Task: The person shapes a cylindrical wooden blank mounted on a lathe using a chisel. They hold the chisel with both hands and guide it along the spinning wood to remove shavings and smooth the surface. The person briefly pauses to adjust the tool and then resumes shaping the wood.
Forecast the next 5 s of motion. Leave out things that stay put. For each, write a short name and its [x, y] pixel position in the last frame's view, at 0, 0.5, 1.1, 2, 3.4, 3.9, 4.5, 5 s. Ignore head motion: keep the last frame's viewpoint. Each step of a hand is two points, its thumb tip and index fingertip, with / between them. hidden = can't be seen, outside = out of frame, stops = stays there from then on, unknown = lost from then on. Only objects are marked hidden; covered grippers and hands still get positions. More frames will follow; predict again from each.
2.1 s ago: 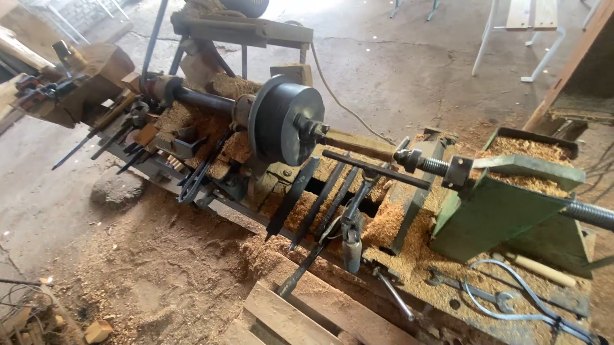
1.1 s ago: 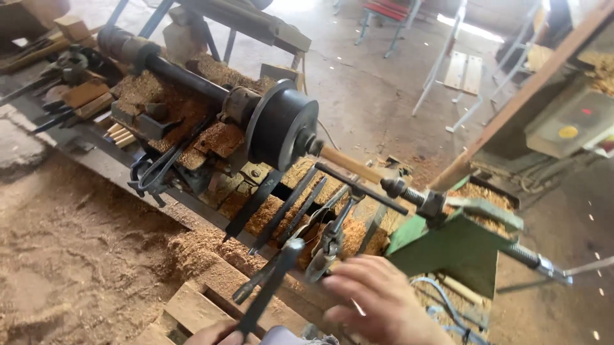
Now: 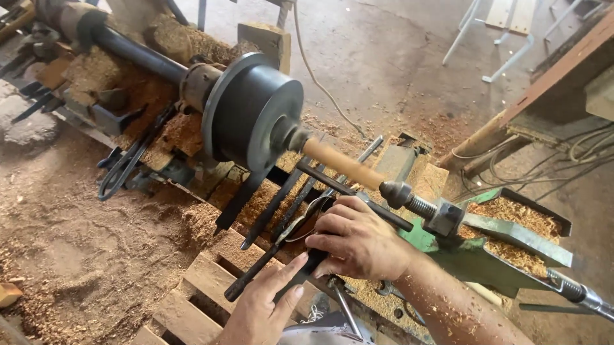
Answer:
flat dark steel chisel: [313, 261] [313, 253] [316, 248] [309, 242] [320, 244] [315, 244] [305, 239] [300, 236]
left hand: [300, 289]/[304, 255] [299, 286]/[304, 251] [300, 281]/[306, 247] [292, 276]/[297, 244] [300, 278]/[306, 247] [295, 278]/[300, 244] [290, 276]/[292, 242] [286, 274]/[286, 241]
right hand: [314, 277]/[306, 244] [314, 263]/[308, 232] [320, 255]/[312, 229] [312, 247]/[303, 226] [323, 252]/[317, 228] [320, 252]/[308, 228] [307, 249]/[299, 228] [300, 245]/[293, 227]

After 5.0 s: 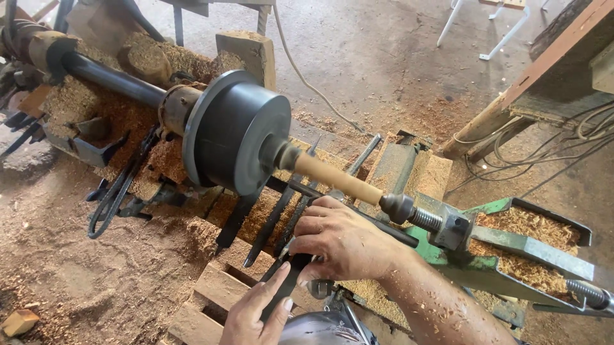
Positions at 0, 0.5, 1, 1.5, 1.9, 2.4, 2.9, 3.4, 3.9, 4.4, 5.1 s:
flat dark steel chisel: [298, 264] [291, 260] [284, 256] [276, 255] [274, 255] [278, 256] [287, 258] [297, 263] [307, 267] [312, 269] [319, 270]
left hand: [288, 301]/[286, 266] [283, 298]/[280, 263] [278, 294]/[273, 261] [274, 292]/[268, 260] [272, 290]/[268, 255] [275, 291]/[270, 258] [281, 296]/[278, 259] [289, 298]/[287, 262] [294, 303]/[296, 266] [297, 303]/[299, 266] [303, 305]/[309, 266]
right hand: [297, 284]/[290, 258] [286, 279]/[285, 256] [277, 277]/[276, 251] [270, 274]/[268, 252] [264, 278]/[264, 250] [266, 277]/[270, 251] [276, 274]/[276, 250] [288, 283]/[283, 255] [297, 284]/[293, 256] [303, 285]/[300, 255] [315, 293]/[311, 258]

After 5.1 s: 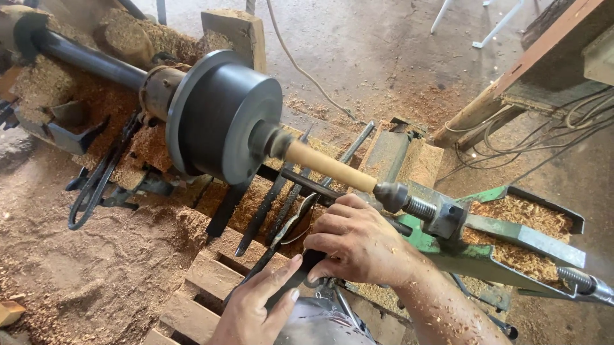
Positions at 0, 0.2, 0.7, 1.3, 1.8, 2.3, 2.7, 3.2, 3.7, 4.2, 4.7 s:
flat dark steel chisel: [311, 260] [306, 259] [293, 254] [280, 248] [269, 244] [266, 250] [276, 251] [273, 254] [269, 255] stops
left hand: [294, 295]/[300, 256] [290, 294]/[294, 256] [282, 290]/[282, 252] [273, 285]/[270, 251] [266, 283]/[263, 249] [271, 282]/[267, 271] [278, 277]/[279, 276] [279, 278]/[277, 274] [276, 279]/[277, 274] [274, 277]/[275, 272] [273, 278]/[275, 278]
right hand: [307, 284]/[302, 248] [301, 279]/[297, 245] [284, 271]/[281, 243] [269, 262]/[271, 241] [257, 265]/[257, 240] [249, 277]/[244, 246] [283, 236]/[262, 239] [257, 235]/[260, 241] [235, 251]/[260, 242] [242, 246]/[265, 239] [241, 249]/[265, 240]

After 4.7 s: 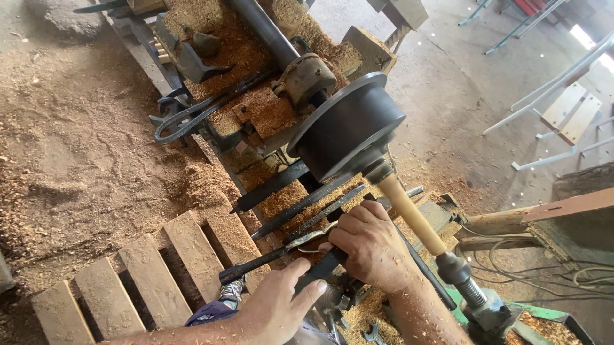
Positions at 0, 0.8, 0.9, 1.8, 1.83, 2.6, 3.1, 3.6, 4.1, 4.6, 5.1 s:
flat dark steel chisel: [329, 263] [328, 259] [328, 258] [328, 256] [328, 256] [329, 256] [328, 254] [330, 250] [330, 256] [335, 256] [348, 269]
left hand: [323, 281]/[314, 281] [322, 281]/[314, 277] [323, 278]/[315, 273] [320, 276]/[312, 279] [320, 277]/[312, 279] [321, 279]/[312, 280] [319, 273]/[312, 278] [319, 269]/[307, 262] [319, 272]/[312, 277] [321, 274]/[318, 273] [334, 282]/[319, 289]
right hand: [318, 242]/[338, 246] [311, 242]/[334, 244] [311, 241]/[331, 243] [313, 234]/[336, 242] [313, 235]/[336, 242] [312, 236]/[331, 241] [315, 232]/[336, 240] [322, 226]/[339, 237] [341, 239]/[339, 244] [357, 245]/[356, 249] [354, 281]/[354, 252]

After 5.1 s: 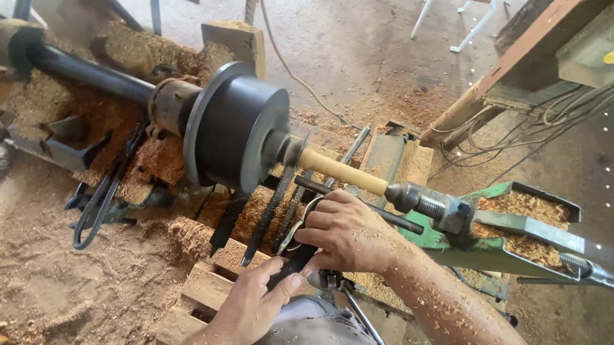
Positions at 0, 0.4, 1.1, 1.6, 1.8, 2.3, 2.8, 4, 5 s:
flat dark steel chisel: [302, 257] [312, 256] [319, 254] [318, 252] [314, 250] [302, 248] [294, 246] [283, 245] [281, 250]
left hand: [300, 274]/[293, 286] [304, 275]/[309, 276] [311, 270]/[308, 278] [310, 272]/[308, 274] [305, 270]/[308, 272] [298, 267]/[295, 274] [290, 266]/[289, 272] [277, 265]/[273, 278] [282, 269]/[287, 275]
right hand: [299, 271]/[297, 240] [312, 274]/[305, 238] [320, 269]/[316, 237] [316, 266]/[314, 234] [311, 261]/[308, 232] [300, 253]/[296, 230] [291, 254]/[289, 229] [276, 252]/[275, 232] [271, 263]/[269, 243]

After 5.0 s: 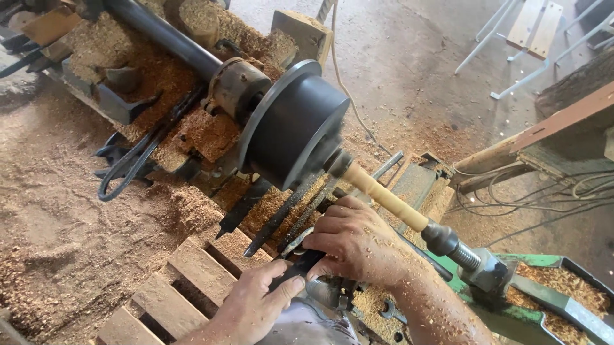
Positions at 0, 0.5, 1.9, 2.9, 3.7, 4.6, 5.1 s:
flat dark steel chisel: [309, 260] [309, 263] [302, 261] [305, 262] [304, 259] [306, 251] [304, 248]
left hand: [301, 278]/[302, 283] [302, 282]/[305, 286] [299, 279]/[302, 285] [304, 280]/[310, 277] [303, 277]/[302, 280] [298, 269]/[302, 270] [296, 265]/[288, 277]
right hand: [309, 276]/[302, 250] [309, 282]/[302, 252] [299, 276]/[294, 247] [304, 277]/[290, 250] [302, 272]/[293, 247] [305, 265]/[300, 238] [304, 258]/[304, 231]

